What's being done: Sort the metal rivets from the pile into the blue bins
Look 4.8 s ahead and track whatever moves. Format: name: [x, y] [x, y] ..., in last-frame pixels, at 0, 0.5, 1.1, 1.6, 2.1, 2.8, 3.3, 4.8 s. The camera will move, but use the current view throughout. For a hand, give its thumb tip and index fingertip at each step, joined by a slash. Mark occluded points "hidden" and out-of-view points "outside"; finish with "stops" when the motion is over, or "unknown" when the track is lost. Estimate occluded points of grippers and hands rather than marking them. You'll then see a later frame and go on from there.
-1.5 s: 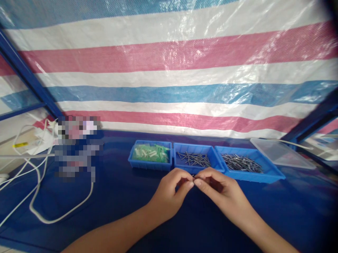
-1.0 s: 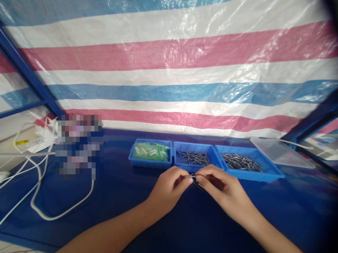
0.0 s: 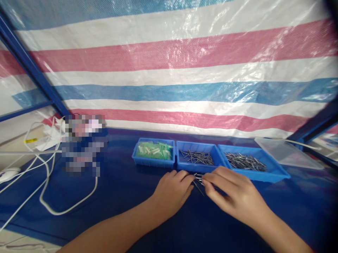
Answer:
metal rivet: hidden [194, 187] [195, 178] [196, 179] [215, 158] hidden hidden hidden
metal rivet: hidden hidden hidden hidden hidden [197, 185] [198, 181] [252, 158]
left hand: [192, 187]/[194, 182] [190, 185]/[190, 187] [195, 185]/[194, 188] [197, 184]/[194, 186] [200, 188]/[200, 175] [194, 186]/[194, 186] [194, 180]/[195, 184] [202, 199]/[202, 185]
right hand: [208, 183]/[205, 185] [199, 190]/[198, 192] [199, 181]/[205, 189] [201, 180]/[202, 186] [225, 166]/[223, 167] [226, 164]/[225, 164] [201, 186]/[206, 194] [258, 160]/[259, 163]

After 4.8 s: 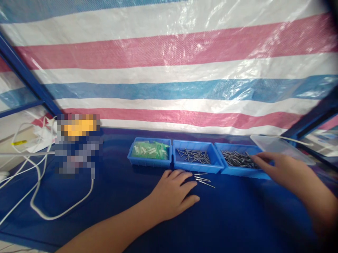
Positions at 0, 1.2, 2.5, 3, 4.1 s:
metal rivet: hidden [195, 181] [196, 178] [207, 159] hidden
left hand: [199, 199]/[199, 185] [191, 181]/[193, 182] [194, 183]/[193, 183] [192, 182]/[194, 172] [187, 181]/[190, 179]
right hand: [254, 158]/[255, 160] [198, 187]/[193, 186] [202, 179]/[200, 184] [220, 167]/[216, 167] [206, 182]/[204, 185]

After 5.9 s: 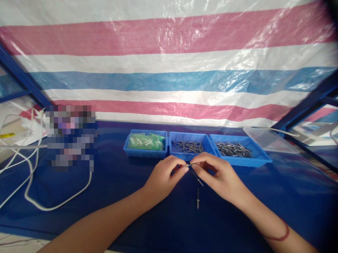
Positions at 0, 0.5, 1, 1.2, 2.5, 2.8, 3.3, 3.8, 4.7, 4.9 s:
metal rivet: [190, 165] [230, 134] hidden hidden hidden hidden hidden hidden hidden hidden
metal rivet: [198, 199] [198, 199] [204, 207] [201, 200] [186, 152] [194, 150] hidden hidden hidden hidden
metal rivet: [200, 181] [200, 181] [200, 181] [200, 181] [200, 181] [200, 181] [200, 181] [194, 164] [187, 164] [191, 164]
left hand: [187, 168]/[186, 170] [208, 211]/[215, 196] [202, 204]/[204, 204] [195, 183]/[198, 185] [183, 164]/[184, 167] [187, 171]/[189, 170] [190, 183]/[196, 173] [185, 174]/[190, 164] [182, 165]/[184, 167] [183, 167]/[184, 170]
right hand: [193, 167]/[191, 169] [231, 142]/[231, 144] [208, 157]/[207, 157] [194, 176]/[194, 173] [187, 170]/[186, 175] [199, 163]/[198, 169] [218, 146]/[216, 149] [198, 170]/[197, 174] [189, 171]/[190, 176] [192, 169]/[193, 174]

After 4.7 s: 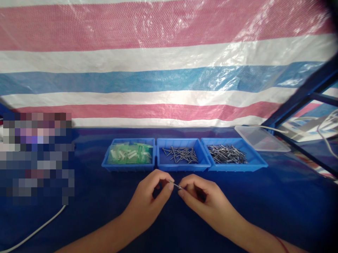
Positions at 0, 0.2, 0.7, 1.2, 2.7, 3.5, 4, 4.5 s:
metal rivet: [166, 174] [166, 174] [166, 174] hidden [181, 185] hidden hidden hidden
left hand: [171, 185]/[174, 186] [172, 187]/[174, 190] [187, 220]/[197, 203] [182, 205]/[189, 200] [175, 188]/[176, 191] [179, 196]/[182, 188] [182, 206]/[179, 210] [183, 216]/[185, 208]
right hand: [180, 191]/[182, 196] [183, 189]/[185, 195] [222, 143]/[222, 142] [201, 182]/[203, 187] [185, 190]/[189, 195] [222, 145]/[220, 145] [172, 226]/[170, 232] [176, 225]/[170, 233]

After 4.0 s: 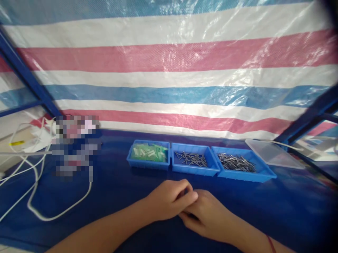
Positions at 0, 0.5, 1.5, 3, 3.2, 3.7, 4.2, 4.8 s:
small blue plastic bin: [149, 155] [149, 155] [147, 196] [222, 187] [227, 189] [274, 186] [308, 183] [139, 158]
bunch of green plastic packets: [149, 153] [149, 153] [149, 196] [188, 192] [190, 194] [201, 195] [206, 209] [199, 211]
left hand: [194, 195]/[191, 200] [195, 202]/[196, 198] [146, 223]/[149, 199] [190, 202]/[189, 180] [189, 204]/[187, 179] [191, 209]/[190, 185] [195, 214]/[188, 178] [130, 177]/[131, 173]
right hand: [184, 214]/[182, 219] [188, 213]/[182, 219] [180, 229]/[176, 174] [220, 202]/[216, 170] [229, 203]/[219, 172] [268, 198]/[261, 165] outside/[332, 164] outside/[191, 217]

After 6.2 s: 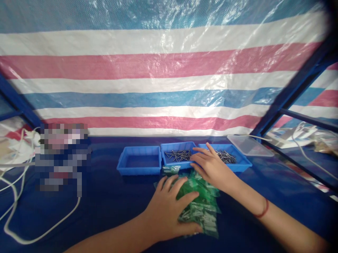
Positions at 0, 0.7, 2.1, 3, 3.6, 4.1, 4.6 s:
small blue plastic bin: [140, 160] [140, 160] [140, 160] [140, 160] [140, 160] [140, 160] [134, 153]
blue plastic bin: [181, 155] [214, 147] [235, 182] [195, 178] [199, 176] [227, 137] hidden
bunch of green plastic packets: [193, 200] [195, 207] [192, 203] [192, 210] [193, 208] [195, 204] [195, 204]
bunch of dark metal screws: [178, 155] [211, 147] [217, 184] hidden hidden [193, 187] [193, 187]
left hand: [204, 235]/[199, 195] [202, 180]/[183, 139] [178, 180]/[182, 173] [189, 197]/[193, 184] [196, 204]/[198, 193] [172, 180]/[176, 162] [149, 161]/[151, 153]
right hand: [195, 164]/[190, 162] [239, 166]/[234, 161] [249, 194]/[245, 157] [197, 188]/[177, 154] [200, 181]/[180, 148] [231, 150]/[218, 115] unknown

